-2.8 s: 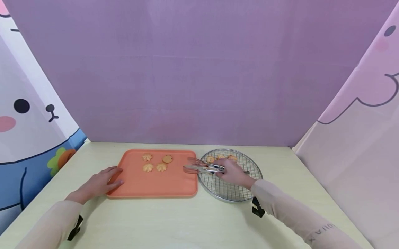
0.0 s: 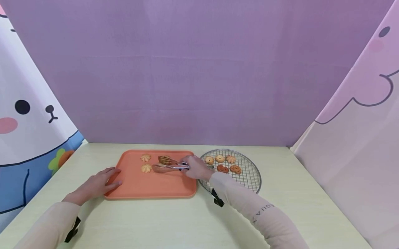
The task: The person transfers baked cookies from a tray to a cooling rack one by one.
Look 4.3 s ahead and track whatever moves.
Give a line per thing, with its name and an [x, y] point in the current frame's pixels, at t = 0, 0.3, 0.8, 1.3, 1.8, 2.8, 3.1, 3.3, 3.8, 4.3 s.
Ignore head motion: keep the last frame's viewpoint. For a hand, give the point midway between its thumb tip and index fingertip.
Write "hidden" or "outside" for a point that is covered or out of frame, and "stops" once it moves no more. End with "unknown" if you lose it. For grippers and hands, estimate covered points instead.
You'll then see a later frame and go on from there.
metal tongs: [176, 166] [176, 166] [177, 166] [176, 166] [176, 166] [179, 165] [184, 165] [188, 165] [202, 166] [218, 169]
pale flower-shaped cookie: [160, 167] [160, 167] [160, 167] [160, 167] [160, 167] [162, 164] [167, 164] [171, 164] [183, 165] [199, 167]
right hand: [179, 167] [179, 167] [180, 166] [180, 167] [179, 167] [182, 166] [188, 166] [192, 166] [204, 168] [219, 170]

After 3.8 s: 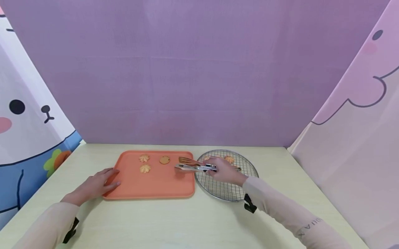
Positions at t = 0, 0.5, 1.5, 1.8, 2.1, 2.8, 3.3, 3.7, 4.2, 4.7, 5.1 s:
metal tongs: [201, 167] [217, 169] [234, 178] [234, 180] [234, 180] [235, 180] [232, 177] [223, 173] [210, 169] [198, 163] [190, 162]
pale flower-shaped cookie: [182, 165] [198, 168] [212, 178] [212, 181] stops
right hand: [203, 169] [218, 170] [235, 179] [234, 181] [235, 181] [236, 181] [233, 178] [224, 174] [211, 170] [199, 166] [192, 164]

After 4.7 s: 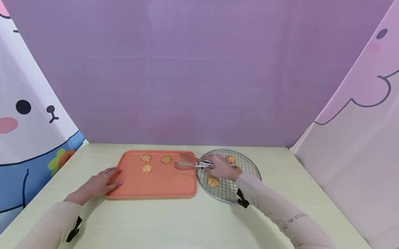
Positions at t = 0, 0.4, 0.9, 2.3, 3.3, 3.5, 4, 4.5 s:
metal tongs: [199, 163] [192, 162] [186, 161] [181, 160] [180, 159] [180, 159] [183, 158] [189, 160]
right hand: [201, 165] [194, 164] [188, 163] [183, 161] [182, 161] [182, 160] [186, 159] [192, 162]

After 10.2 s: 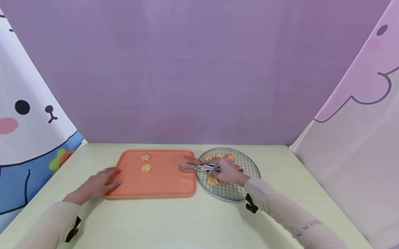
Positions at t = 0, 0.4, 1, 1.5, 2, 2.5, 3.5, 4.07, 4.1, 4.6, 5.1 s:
metal tongs: [204, 167] [194, 165] [177, 166] [167, 166] [162, 165] [162, 165] [161, 165] [160, 165] [160, 165] [160, 165] [163, 164]
right hand: [206, 168] [196, 167] [179, 167] [170, 167] [166, 166] [165, 167] [165, 166] [164, 167] [164, 167] [165, 166] [168, 165]

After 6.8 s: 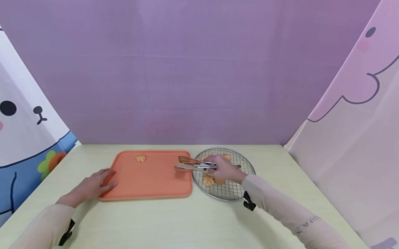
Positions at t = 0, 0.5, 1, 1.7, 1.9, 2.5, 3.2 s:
metal tongs: [201, 165] [216, 166] [232, 168] [250, 172] [253, 174] [257, 178] [257, 179]
pale flower-shaped cookie: [181, 165] [197, 164] [212, 166] [228, 170] [230, 172] [234, 178] [234, 179]
right hand: [203, 167] [219, 167] [235, 168] [252, 174] [256, 176] [258, 180] [259, 180]

